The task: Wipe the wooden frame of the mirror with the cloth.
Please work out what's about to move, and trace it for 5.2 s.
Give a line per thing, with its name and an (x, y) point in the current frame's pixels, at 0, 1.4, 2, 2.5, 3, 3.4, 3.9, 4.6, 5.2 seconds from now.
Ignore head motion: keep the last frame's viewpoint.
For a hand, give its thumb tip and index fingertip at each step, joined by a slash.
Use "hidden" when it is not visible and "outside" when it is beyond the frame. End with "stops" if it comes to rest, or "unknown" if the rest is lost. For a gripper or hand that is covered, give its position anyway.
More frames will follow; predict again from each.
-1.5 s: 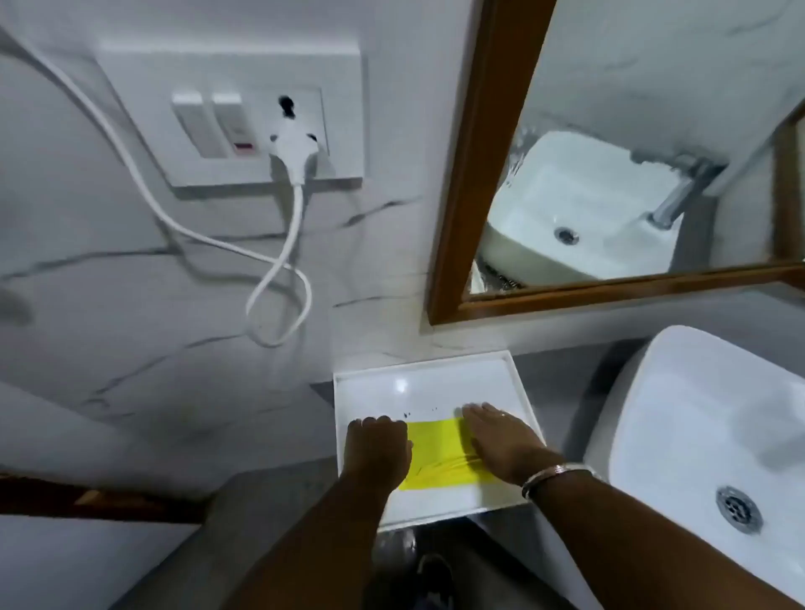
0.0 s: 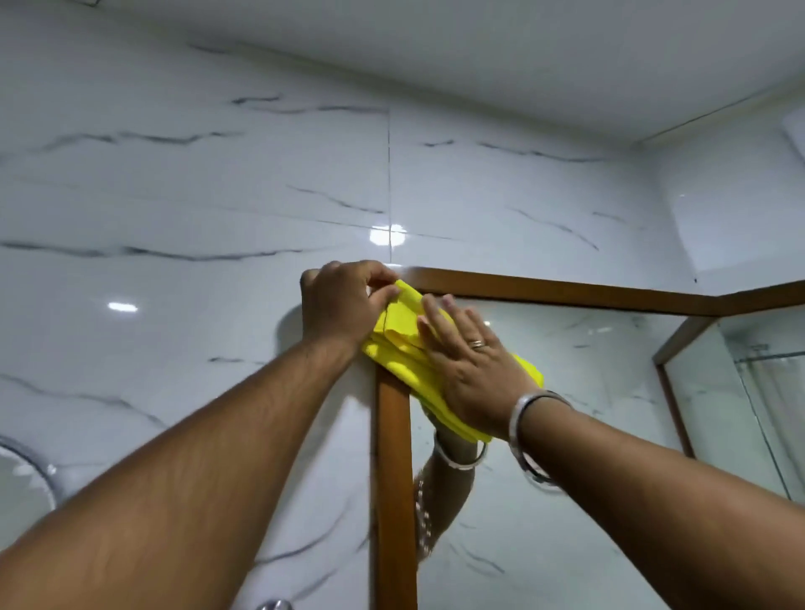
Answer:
yellow cloth: (430, 361) (420, 468) (416, 410) (431, 352) (434, 444) (420, 463) (419, 489) (419, 498) outside
left hand: (399, 283)/(393, 275) (341, 407)/(331, 347) (341, 408)/(330, 347) (343, 408)/(332, 344) (346, 432)/(329, 362) (349, 492)/(338, 417) (351, 498)/(340, 423) (350, 499)/(339, 425) (346, 562)/(340, 489)
right hand: (442, 369)/(420, 327) (417, 477)/(413, 409) (413, 417)/(410, 355) (427, 351)/(432, 297) (439, 451)/(427, 389) (419, 476)/(417, 406) (420, 503)/(424, 430) (421, 499)/(422, 437) outside

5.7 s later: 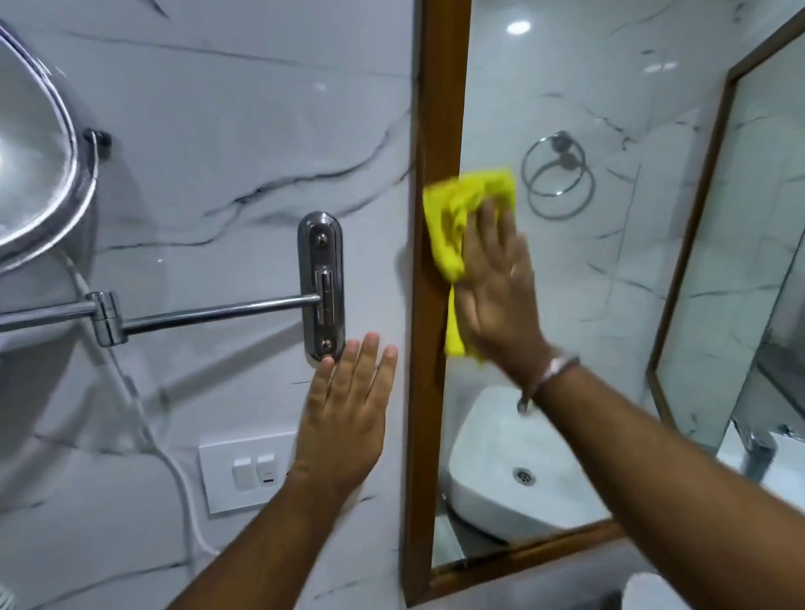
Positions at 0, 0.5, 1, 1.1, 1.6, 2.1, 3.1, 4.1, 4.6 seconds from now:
yellow cloth: (465, 258) (444, 540) (466, 231) (466, 236) (443, 542) (466, 212) (616, 503) hidden hidden
left hand: (376, 390)/(385, 343) (392, 390)/(386, 342) (393, 389)/(385, 342) (393, 390)/(385, 342) (393, 390)/(385, 343) (394, 387)/(386, 340) (405, 385)/(412, 345) unknown
right hand: (461, 282)/(469, 215) (426, 559)/(449, 524) (460, 249)/(476, 202) (458, 253)/(475, 206) (432, 576)/(450, 533) (466, 188)/(485, 145) (637, 492)/(645, 503) unknown

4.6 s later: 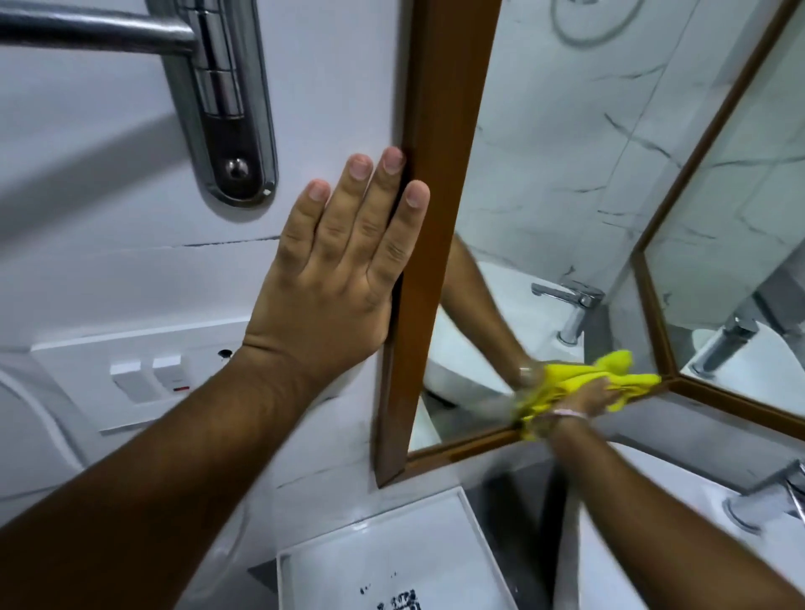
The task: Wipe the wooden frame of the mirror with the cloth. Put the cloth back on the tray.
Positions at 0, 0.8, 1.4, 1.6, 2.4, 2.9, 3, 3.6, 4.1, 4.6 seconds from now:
yellow cloth: hidden (574, 7) outside (426, 429) (403, 481) (427, 563) (415, 606) outside outside outside

